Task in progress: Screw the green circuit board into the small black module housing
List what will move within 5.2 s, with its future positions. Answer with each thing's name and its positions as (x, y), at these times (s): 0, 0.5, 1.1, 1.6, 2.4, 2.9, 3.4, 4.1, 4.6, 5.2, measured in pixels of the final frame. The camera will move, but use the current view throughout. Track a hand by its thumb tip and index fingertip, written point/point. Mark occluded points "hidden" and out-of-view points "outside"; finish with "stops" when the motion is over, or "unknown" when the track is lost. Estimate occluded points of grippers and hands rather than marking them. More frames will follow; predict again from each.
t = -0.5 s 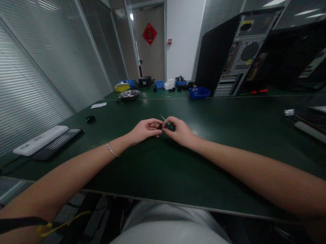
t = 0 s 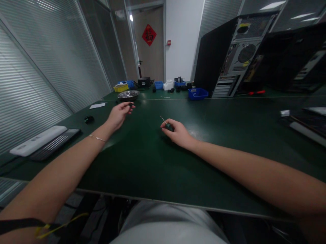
small black module housing: (131, 105) (140, 112) (152, 122) (154, 123) (156, 124) (156, 125) (156, 125) (152, 121) (156, 122) (156, 124)
left hand: (130, 108)/(132, 104) (84, 105)/(92, 108) (151, 123)/(154, 121) (157, 126)/(158, 121) (156, 125)/(159, 121) (155, 124)/(158, 122) (155, 125)/(158, 122) (152, 120)/(150, 116) (155, 122)/(160, 119) (156, 124)/(160, 120)
right hand: (163, 130)/(161, 128) (162, 132)/(160, 131) (166, 126)/(164, 120) (164, 128)/(159, 125) (165, 128)/(160, 126) stops

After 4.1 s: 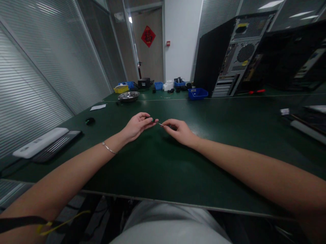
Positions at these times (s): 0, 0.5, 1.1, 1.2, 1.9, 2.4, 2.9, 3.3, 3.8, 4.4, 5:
small black module housing: (152, 121) (156, 122) (156, 124) (156, 124) (156, 125) (156, 125) (156, 125) (157, 126) (152, 120) (151, 125) (154, 123)
left hand: (152, 120)/(150, 117) (155, 122)/(160, 120) (156, 124)/(160, 121) (156, 124)/(159, 121) (156, 125)/(159, 122) (155, 125)/(158, 121) (156, 125)/(159, 121) (155, 126)/(159, 123) (151, 120)/(149, 118) (154, 120)/(156, 121) (156, 125)/(159, 120)

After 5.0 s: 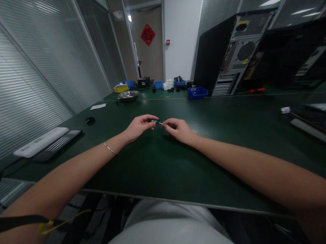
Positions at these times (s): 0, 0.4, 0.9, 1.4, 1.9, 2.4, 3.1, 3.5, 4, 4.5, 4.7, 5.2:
small green circuit board: (155, 121) (156, 122) (157, 125) (157, 126) hidden hidden (155, 122) (155, 123) (159, 127) (159, 126) hidden hidden
left hand: (156, 124)/(159, 119) (157, 125)/(159, 120) (158, 129)/(161, 124) (157, 128)/(160, 125) (155, 135)/(159, 132) (153, 132)/(160, 132) (156, 126)/(158, 122) (156, 126)/(159, 121) (157, 129)/(162, 124) (158, 130)/(161, 126) (154, 123)/(156, 117) (154, 124)/(157, 119)

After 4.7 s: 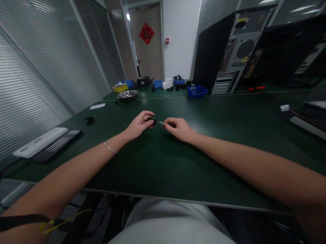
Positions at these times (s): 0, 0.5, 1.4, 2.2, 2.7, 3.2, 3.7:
small screwdriver with green-black handle: (170, 125) (170, 124) (170, 125) (171, 122) (170, 123) (165, 134) (168, 124)
small black module housing: (153, 122) (151, 120) (155, 124) (154, 131) (155, 123) (155, 119) (158, 126)
small green circuit board: hidden hidden hidden hidden (159, 138) (159, 132) (160, 125)
left hand: (154, 122)/(155, 116) (154, 124)/(157, 118) (156, 126)/(160, 122) (160, 135)/(166, 133) (154, 125)/(159, 121) (152, 121)/(154, 117) (158, 129)/(159, 124)
right hand: (165, 126)/(163, 128) (164, 126)/(162, 126) (165, 127)/(162, 129) (166, 124)/(164, 127) (164, 127)/(163, 122) (162, 137)/(160, 137) (163, 128)/(161, 125)

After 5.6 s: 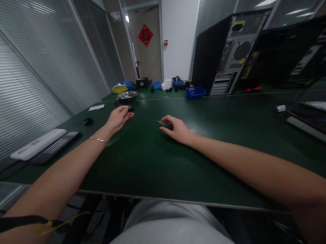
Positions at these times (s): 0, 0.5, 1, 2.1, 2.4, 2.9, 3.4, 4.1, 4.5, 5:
small screwdriver with green-black handle: (167, 125) (167, 126) (167, 127) (167, 127) (167, 128) (167, 128) (167, 128) (164, 132) stops
small black module housing: (130, 109) (154, 124) (155, 125) (155, 126) (154, 126) (154, 127) (154, 126) (154, 127) (154, 122) (151, 122)
left hand: (128, 107)/(129, 108) (152, 127)/(154, 121) (153, 126)/(156, 122) (153, 125)/(156, 123) (153, 126)/(156, 124) (153, 126)/(156, 124) (154, 126)/(156, 124) (155, 124)/(159, 125) (153, 123)/(157, 119) (153, 126)/(155, 120)
right hand: (162, 129)/(161, 123) (162, 129)/(157, 123) (163, 129)/(158, 125) (163, 129)/(160, 129) (162, 130)/(160, 129) (162, 130)/(159, 129) (162, 130)/(159, 130) (160, 135)/(156, 134) (160, 132)/(153, 126) (161, 132)/(154, 128)

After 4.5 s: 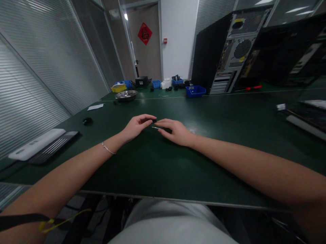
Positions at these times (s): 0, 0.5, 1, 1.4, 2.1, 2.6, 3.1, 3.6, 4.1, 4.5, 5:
right hand: (160, 132)/(153, 126) (160, 131)/(154, 127) (162, 128)/(156, 125) (162, 126)/(160, 126) (162, 127)/(160, 128) stops

